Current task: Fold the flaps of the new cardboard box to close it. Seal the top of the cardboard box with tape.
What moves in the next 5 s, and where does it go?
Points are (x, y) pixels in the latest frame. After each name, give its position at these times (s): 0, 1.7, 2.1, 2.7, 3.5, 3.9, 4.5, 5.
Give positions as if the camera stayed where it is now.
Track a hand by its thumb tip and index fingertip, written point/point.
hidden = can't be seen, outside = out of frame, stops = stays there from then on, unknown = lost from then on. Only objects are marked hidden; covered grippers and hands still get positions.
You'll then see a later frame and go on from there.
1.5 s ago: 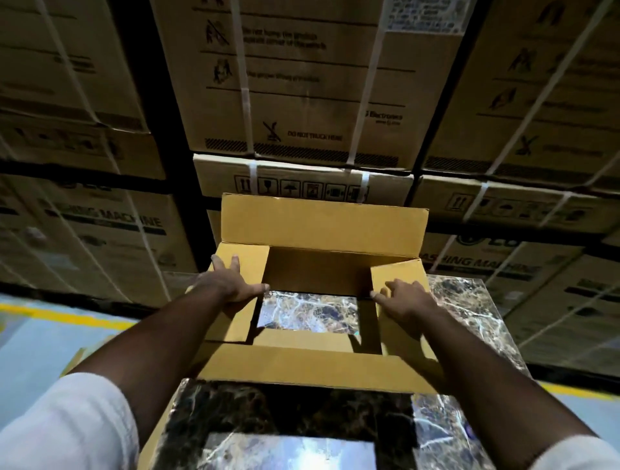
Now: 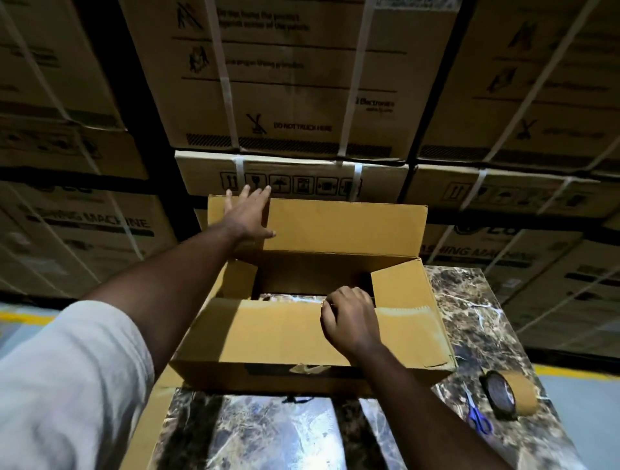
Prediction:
brown cardboard box: (315, 305) (291, 313) (288, 313) (288, 313) (313, 315) stops
roll of brown packing tape: (510, 393) (502, 388) (499, 381) (495, 369) (298, 307) (244, 291) (258, 288) (264, 288)
left hand: (274, 233)/(266, 186) (438, 333)/(420, 302) (436, 334)/(419, 303) (422, 325)/(412, 298) (264, 277)/(267, 279) (203, 274)/(201, 260) (172, 292)/(174, 291) (169, 287)/(174, 286)
right hand: (328, 302)/(329, 304) (498, 366)/(523, 376) unknown

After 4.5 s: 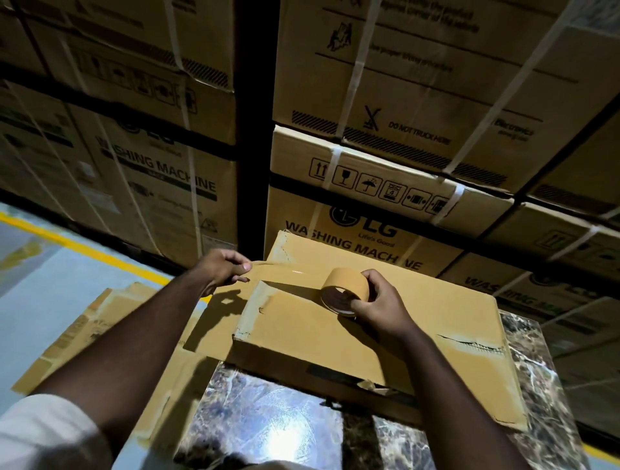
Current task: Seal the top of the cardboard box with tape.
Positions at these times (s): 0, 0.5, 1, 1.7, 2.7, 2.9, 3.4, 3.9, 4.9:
roll of brown packing tape: (344, 292) (347, 293) (348, 296) (348, 293) (384, 304) (396, 310) (416, 318) (433, 326) (417, 319)
left hand: (247, 268)/(248, 269) (244, 263)/(250, 263) (258, 277)/(260, 276) (316, 309)/(304, 264) (353, 319)/(338, 281) (353, 321)/(337, 283) (379, 335)/(361, 294) (410, 351)/(384, 309) (343, 320)/(304, 283)
right hand: (347, 303)/(352, 281) (351, 305)/(362, 277) (351, 311)/(362, 281) (358, 304)/(363, 268) (388, 312)/(392, 279) (407, 322)/(401, 286) (425, 330)/(428, 295) (436, 334)/(438, 298) (431, 337)/(433, 295)

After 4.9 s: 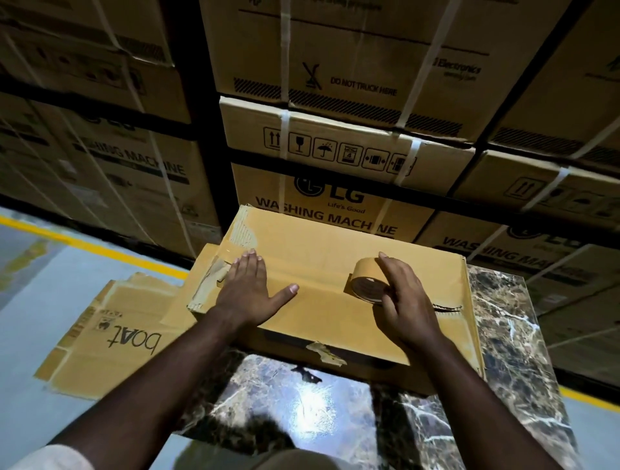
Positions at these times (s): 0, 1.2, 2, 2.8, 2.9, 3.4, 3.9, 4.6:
brown cardboard box: (337, 296) (358, 302) (366, 303) (381, 299) (384, 301) (386, 300) (372, 299) (367, 297)
roll of brown packing tape: (370, 280) (425, 296) (497, 308) (483, 334) (486, 334) (475, 327) (476, 341) (505, 344)
left hand: (294, 285)/(260, 254) (407, 320)/(377, 281) (422, 326)/(398, 283) (494, 367)/(489, 312) (495, 367)/(497, 315) (501, 365)/(502, 315) (513, 319)/(490, 279) (499, 321)/(491, 289)
right hand: (385, 296)/(383, 255) (444, 307)/(442, 277) (512, 313)/(500, 296) (513, 326)/(503, 315) (508, 323)/(504, 315) (499, 324)/(498, 306) (476, 333)/(488, 337) (507, 345)/(494, 327)

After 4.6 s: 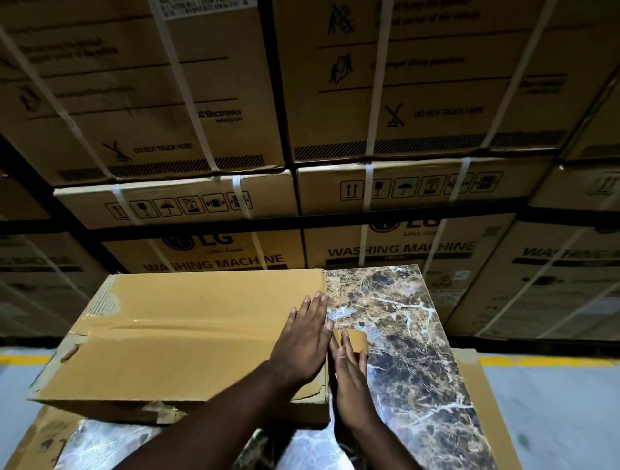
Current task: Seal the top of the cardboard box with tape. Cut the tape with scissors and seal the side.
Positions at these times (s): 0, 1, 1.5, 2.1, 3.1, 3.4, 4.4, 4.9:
roll of brown packing tape: (354, 343) (347, 349) (347, 349) (347, 349) (353, 344) (356, 351) (386, 296) (336, 268)
blue-handled scissors: hidden (367, 432) (376, 407) (398, 411) (361, 375) (352, 369) (359, 370) (372, 395)
left hand: (331, 323)/(325, 293) (253, 353)/(236, 324) (284, 367)/(283, 335) (320, 355)/(322, 323) (337, 335)/(354, 315) (338, 340)/(342, 336) (370, 313)/(372, 307) (328, 293)/(334, 279)
right hand: (338, 345)/(326, 330) (367, 460)/(379, 467) (389, 432)/(391, 420) (411, 423)/(410, 426) (346, 385)/(345, 397) (347, 368)/(334, 398) (346, 382)/(359, 400) (376, 411)/(375, 414)

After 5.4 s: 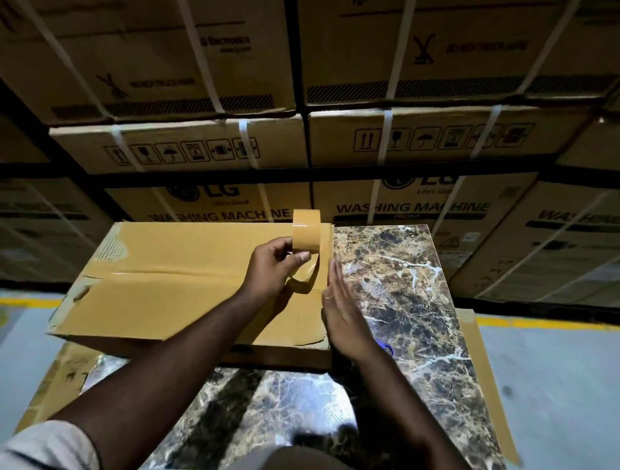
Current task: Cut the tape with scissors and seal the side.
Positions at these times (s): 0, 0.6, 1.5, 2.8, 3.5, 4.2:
roll of brown packing tape: (306, 231) (319, 263) (310, 266) (326, 269) (304, 394) (305, 379)
left hand: (305, 255)/(307, 239) (307, 285)/(311, 271) (326, 216)/(331, 219) (330, 225)/(307, 238) (327, 225)/(329, 229) (329, 327)/(347, 300)
right hand: (326, 286)/(332, 256) (341, 266)/(363, 235) (320, 246)/(316, 261) (346, 253)/(326, 274) (319, 354)/(320, 385) (322, 355)/(312, 377)

